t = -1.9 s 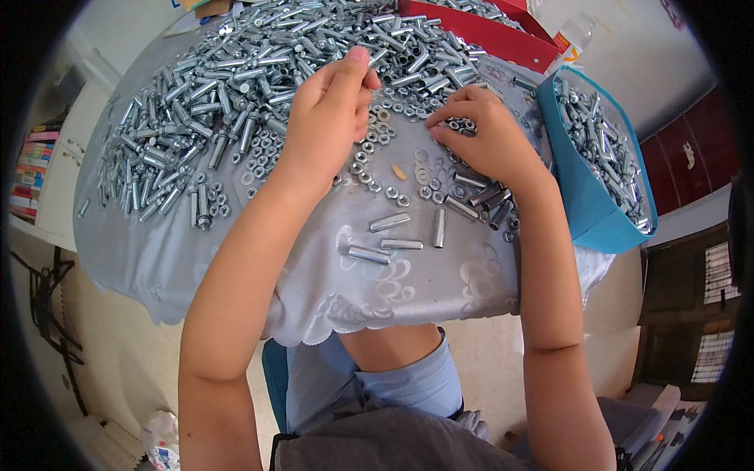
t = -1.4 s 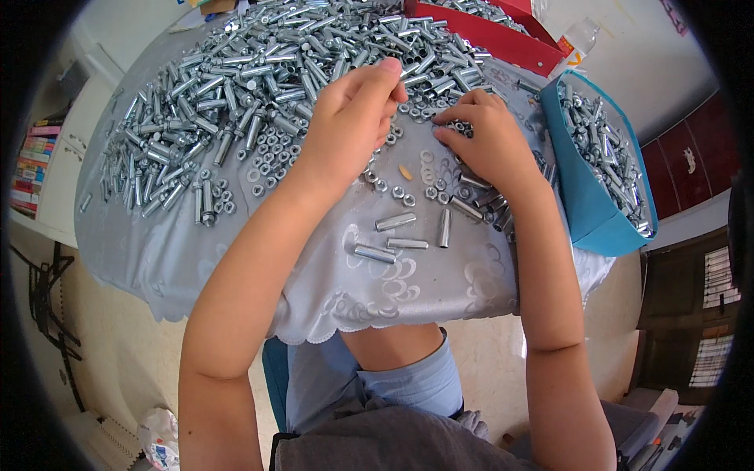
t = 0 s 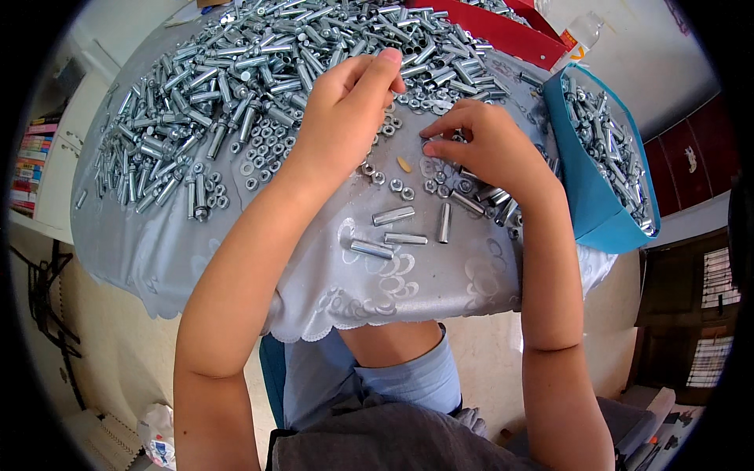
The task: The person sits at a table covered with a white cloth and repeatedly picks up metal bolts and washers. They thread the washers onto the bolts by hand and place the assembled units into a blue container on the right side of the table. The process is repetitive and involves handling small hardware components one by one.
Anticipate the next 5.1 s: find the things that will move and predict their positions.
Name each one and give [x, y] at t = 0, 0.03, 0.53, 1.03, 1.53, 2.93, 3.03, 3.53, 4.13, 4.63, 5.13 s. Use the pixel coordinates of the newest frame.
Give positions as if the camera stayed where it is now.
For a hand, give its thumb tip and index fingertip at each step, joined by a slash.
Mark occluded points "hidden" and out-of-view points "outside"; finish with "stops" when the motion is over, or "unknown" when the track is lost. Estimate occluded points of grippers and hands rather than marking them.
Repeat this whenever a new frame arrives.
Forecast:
silver sleeved anchor bolt: hidden hidden hidden hidden [407, 108] [428, 79] hidden hidden hidden hidden hidden
flat metal washer: [428, 150] [428, 150] [426, 150] [432, 87] [432, 104] [437, 79] hidden hidden hidden hidden hidden
left hand: [396, 53]/[398, 97] [396, 52]/[398, 96] [398, 59]/[398, 99] [412, 81]/[397, 124] [406, 85]/[393, 124] [415, 76]/[425, 107] [416, 78]/[430, 102] [421, 85]/[428, 113] [417, 84]/[424, 109] [409, 76]/[418, 99] [412, 80]/[420, 105]
right hand: [435, 153]/[434, 136] [436, 153]/[434, 136] [434, 150]/[431, 138] [443, 88]/[433, 78] [447, 96]/[422, 83] [446, 86]/[447, 63] [470, 86]/[474, 66] [515, 244]/[526, 220] [513, 229]/[524, 213] [514, 220]/[524, 198] [514, 219]/[519, 200]

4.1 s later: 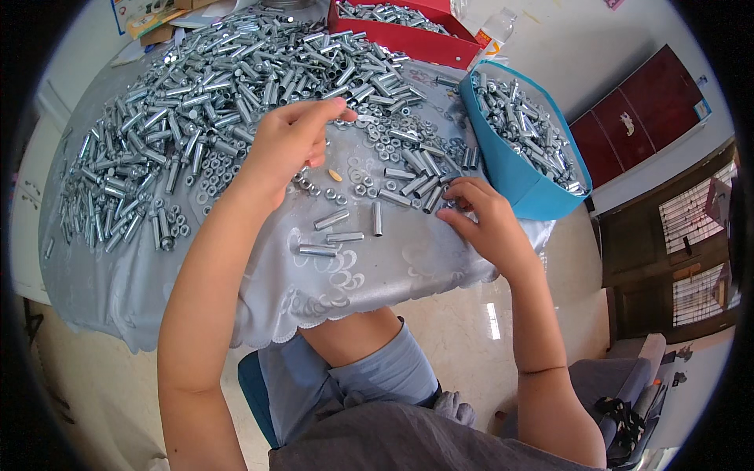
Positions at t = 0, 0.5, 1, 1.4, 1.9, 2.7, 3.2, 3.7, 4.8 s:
small lock washer: hidden hidden hidden hidden hidden hidden hidden [445, 200] [345, 129]
left hand: [340, 104]/[349, 124] [333, 98]/[343, 116] [336, 101]/[345, 121] [336, 99]/[346, 120] [334, 100]/[343, 119] [332, 100]/[339, 120] [333, 100]/[340, 121] [338, 99]/[343, 121] [323, 99]/[330, 120]
right hand: [445, 214]/[453, 198] [445, 206]/[451, 186] [444, 205]/[447, 188] [444, 206]/[450, 189] [443, 207]/[451, 188] [447, 205]/[448, 195] [446, 208]/[445, 198] [450, 208]/[448, 195] [351, 137]/[350, 128]

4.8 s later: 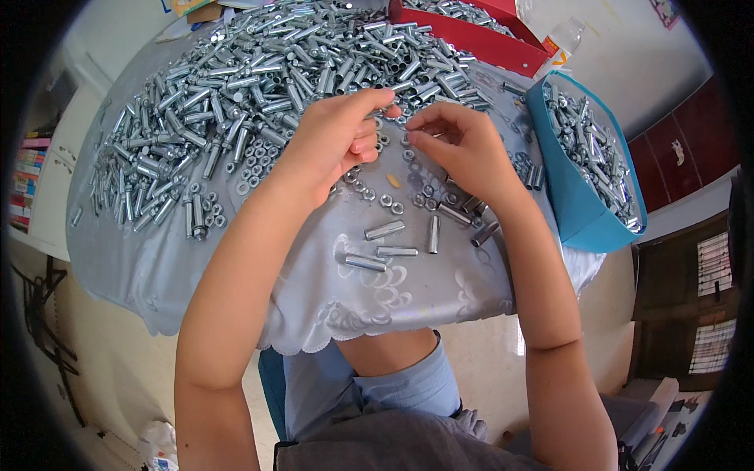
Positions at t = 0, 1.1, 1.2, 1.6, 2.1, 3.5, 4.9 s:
silver sleeved anchor bolt: hidden [402, 139] [406, 141] [403, 133] [401, 123] [391, 125] [389, 125]
small lock washer: [409, 130] [420, 133] [423, 136] hidden hidden hidden hidden
left hand: [388, 95]/[394, 119] [411, 110]/[405, 141] [416, 115]/[407, 147] [413, 107]/[407, 132] [411, 101]/[393, 135] [391, 94]/[390, 118] [393, 93]/[394, 120]
right hand: [415, 139]/[414, 129] [427, 130]/[412, 124] [432, 126]/[416, 122] [420, 120]/[409, 109] [412, 131]/[415, 118] [410, 140]/[418, 125] [410, 156]/[418, 127]

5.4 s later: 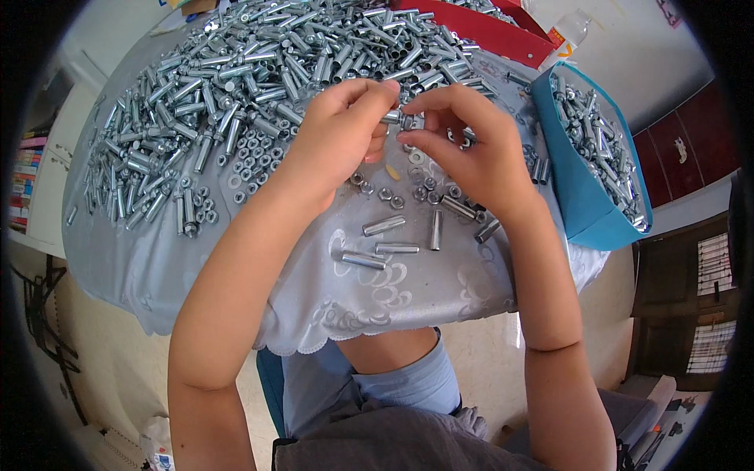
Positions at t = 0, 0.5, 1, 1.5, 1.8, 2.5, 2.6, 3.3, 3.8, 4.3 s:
silver sleeved anchor bolt: [390, 117] [390, 118] [393, 99] hidden hidden hidden hidden hidden hidden hidden
flat metal washer: [402, 119] [398, 120] [421, 98] hidden hidden hidden hidden hidden hidden hidden
silver hex nut: [409, 121] [407, 122] [427, 98] hidden hidden hidden hidden hidden hidden hidden
silver sleeved anchor bolt: hidden hidden hidden [339, 102] [339, 102] [323, 69] [321, 65] [308, 38] hidden hidden
left hand: [398, 85]/[397, 107] [393, 80]/[396, 106] [420, 92]/[414, 101] [294, 38]/[286, 36] [328, 56]/[318, 45] [367, 110]/[374, 100] [377, 115]/[384, 105] [286, 30]/[256, 26] [340, 90]/[341, 71] [360, 79]/[360, 64]
right hand: [407, 142]/[421, 109] [406, 139]/[412, 114] [435, 92]/[433, 113] [440, 94]/[443, 109] [418, 147]/[424, 138] [449, 118]/[455, 111] [454, 115]/[460, 109] [464, 97]/[473, 100] [454, 106]/[460, 104] [453, 107]/[458, 105]

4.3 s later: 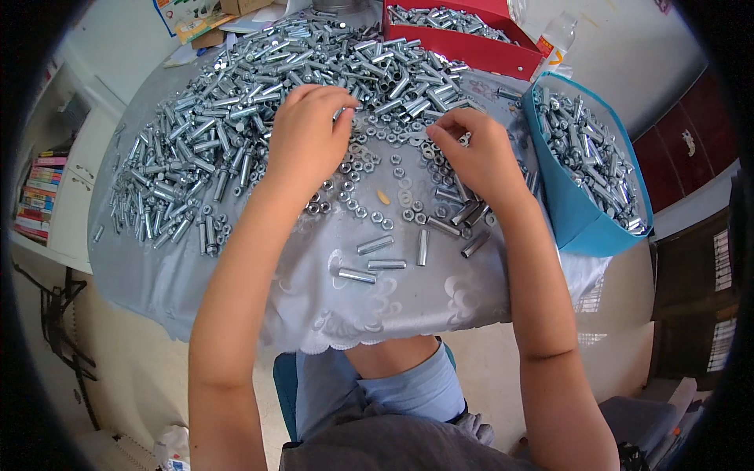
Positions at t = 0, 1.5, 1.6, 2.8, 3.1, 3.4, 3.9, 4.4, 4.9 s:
bare threaded bolt: hidden [409, 130] [403, 126] [435, 111] [431, 100] [428, 123] [423, 128] hidden hidden
silver metal sleeve: [443, 226] [443, 226] [443, 226] [445, 227] [416, 181] [380, 129] [387, 133] [408, 123] [404, 134]
left hand: [351, 113]/[351, 99] [379, 116]/[392, 121] [371, 113]/[389, 121] [439, 232]/[435, 221] [424, 183]/[420, 171] [377, 132]/[375, 127] [384, 139]/[382, 129] [405, 144]/[398, 118] [404, 143]/[406, 120]
right hand: [435, 132]/[443, 129] [415, 141]/[413, 133] [416, 137]/[414, 132] [431, 120]/[437, 105] [433, 114]/[437, 108] [422, 127]/[425, 121] [420, 132]/[417, 123] [416, 117]/[383, 122] [430, 107]/[389, 123]

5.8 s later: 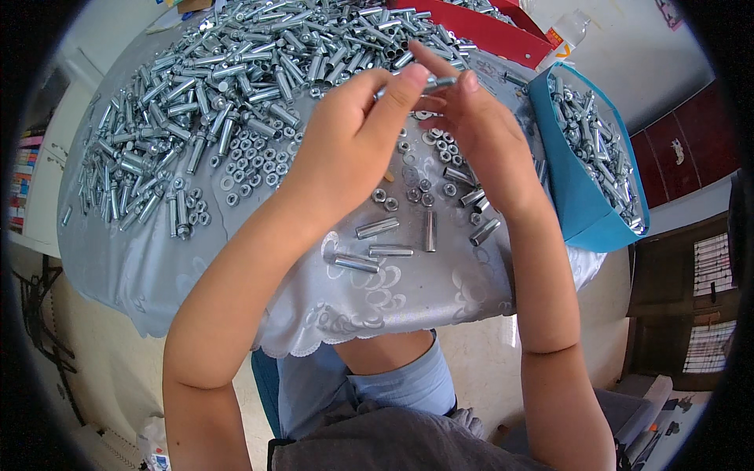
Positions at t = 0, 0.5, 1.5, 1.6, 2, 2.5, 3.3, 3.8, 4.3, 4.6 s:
bare threaded bolt: [443, 81] [414, 56] [420, 67] [421, 68] stops
silver metal sleeve: [412, 85] [391, 62] [400, 72] [402, 74] stops
flat metal washer: hidden [408, 159] [408, 159] [408, 159] [408, 159] [408, 159] [408, 159] [408, 159] [409, 159] [421, 142]
left hand: [424, 75]/[413, 107] [380, 43]/[367, 107] [392, 50]/[382, 111] [394, 57]/[385, 112] [401, 60]/[390, 110] [396, 56]/[389, 104] unknown
right hand: [463, 74]/[412, 61] [433, 127]/[434, 102] [441, 123]/[441, 111] [449, 119]/[446, 109] [435, 127]/[436, 114] [447, 111]/[449, 103] [466, 120]/[461, 103] [457, 129]/[455, 118] [421, 164]/[416, 153] [433, 147]/[430, 136]

